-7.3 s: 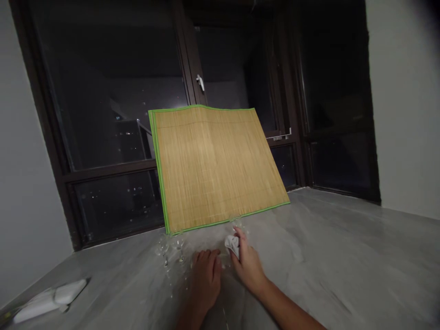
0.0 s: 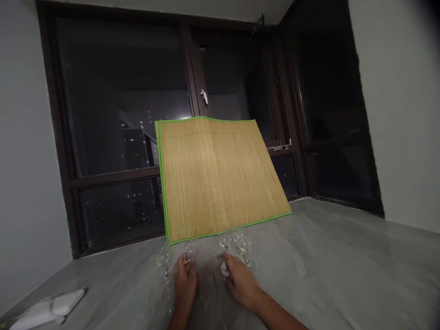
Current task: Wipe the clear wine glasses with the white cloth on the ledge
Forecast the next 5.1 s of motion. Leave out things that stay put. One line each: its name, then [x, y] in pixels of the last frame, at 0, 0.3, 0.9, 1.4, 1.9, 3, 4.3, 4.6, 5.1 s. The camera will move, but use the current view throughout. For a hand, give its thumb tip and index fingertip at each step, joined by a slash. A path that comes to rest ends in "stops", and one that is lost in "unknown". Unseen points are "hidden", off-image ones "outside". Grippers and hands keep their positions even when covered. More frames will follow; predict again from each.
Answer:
white cloth: [225, 270] [229, 268] [226, 264] [225, 260] [231, 261] [229, 267] [236, 257] [227, 272] [220, 305]
clear wine glass: [200, 258] [208, 257] [210, 257] [220, 264] [222, 263] [222, 267] [221, 257] [221, 256] [225, 255]
right hand: [233, 281]/[221, 257] [234, 276]/[226, 254] [232, 276]/[222, 251] [235, 265]/[226, 242] [236, 266]/[233, 240] [235, 277]/[225, 248] [244, 258]/[242, 239] [239, 279]/[225, 258] [230, 293]/[219, 275]

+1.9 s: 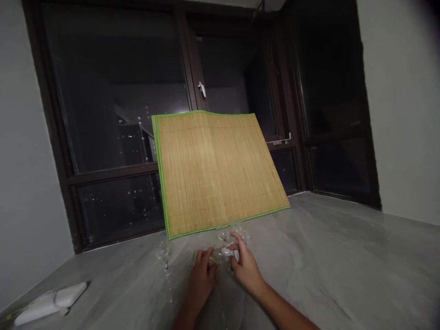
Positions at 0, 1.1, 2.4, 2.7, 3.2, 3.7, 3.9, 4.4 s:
white cloth: [229, 254] [227, 260] [234, 250] [225, 265] [219, 296] [225, 284] stops
clear wine glass: [220, 256] [221, 260] [220, 250] [219, 250] [223, 248] [227, 242] stops
left hand: [215, 263]/[215, 250] [215, 264]/[215, 255] [220, 259]/[220, 253] [179, 253]/[179, 253] [171, 260]/[157, 260] [174, 258]/[166, 256] [174, 257]/[171, 256] [175, 256]/[172, 255]
right hand: [234, 258]/[231, 234] [233, 269]/[224, 241] [242, 251]/[240, 233] [237, 271]/[224, 251] [228, 284]/[218, 268] [234, 274]/[223, 256] [234, 276]/[223, 256] [234, 278]/[222, 260]

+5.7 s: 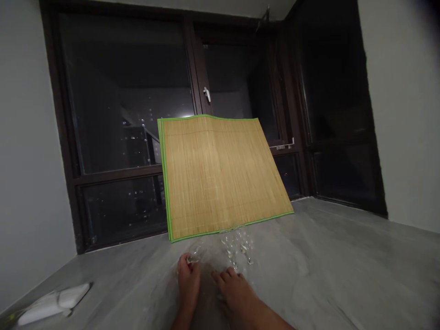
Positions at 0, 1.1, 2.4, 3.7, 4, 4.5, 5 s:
white cloth: hidden [233, 255] [220, 281] [233, 273] [250, 243] [265, 239] [266, 241]
clear wine glass: [193, 256] [217, 267] [216, 273] [226, 266] [210, 254] [213, 248] [214, 254]
left hand: [196, 261]/[192, 255] [207, 272]/[212, 266] [204, 271]/[208, 273] [230, 276]/[225, 262] [210, 256]/[211, 257] [212, 252]/[213, 250] [209, 274]/[211, 274]
right hand: [222, 302]/[212, 273] [234, 260]/[232, 243] [229, 298]/[217, 253] [231, 282]/[223, 252] [248, 242]/[249, 223] [266, 240]/[270, 224] [268, 243]/[270, 229]

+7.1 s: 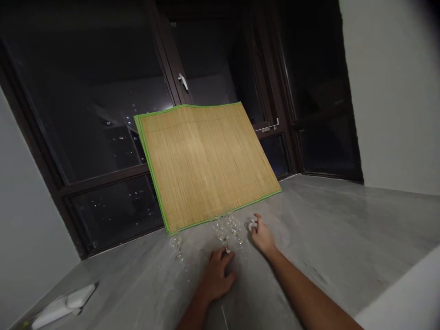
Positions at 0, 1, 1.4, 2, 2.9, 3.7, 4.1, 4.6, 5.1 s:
clear wine glass: [218, 227] [218, 227] [218, 227] [218, 227] [218, 227] [218, 227] [218, 227] [214, 227] [193, 234]
clear wine glass: [223, 237] [175, 253] [173, 256] stops
clear wine glass: [236, 231] [236, 231] [236, 231] [233, 226] [167, 277] [166, 278] [166, 273] stops
left hand: [233, 273]/[234, 252] [183, 287]/[182, 266] [179, 292]/[182, 291] [247, 253]/[245, 238] [170, 325]/[177, 296] [167, 324]/[170, 323] [225, 275]/[223, 257] [229, 244]/[222, 236] [207, 249]/[200, 241]

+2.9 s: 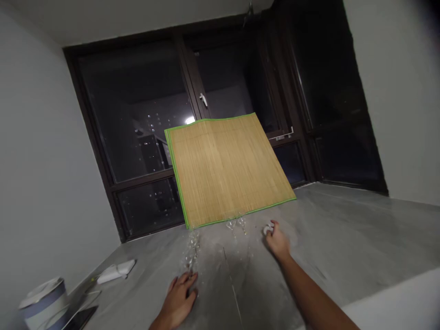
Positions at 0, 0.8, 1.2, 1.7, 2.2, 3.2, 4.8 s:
clear wine glass: [230, 225] [230, 225] [230, 225] [227, 226] [209, 230] stops
clear wine glass: [242, 223] [242, 223] [242, 223] [242, 223] [242, 223] [242, 223] [207, 240]
left hand: [192, 293]/[197, 275] [190, 290]/[192, 291] [235, 264]/[235, 250] [240, 241]/[235, 234] [221, 244]/[215, 237] [255, 241]/[249, 236] [188, 258]/[180, 256]

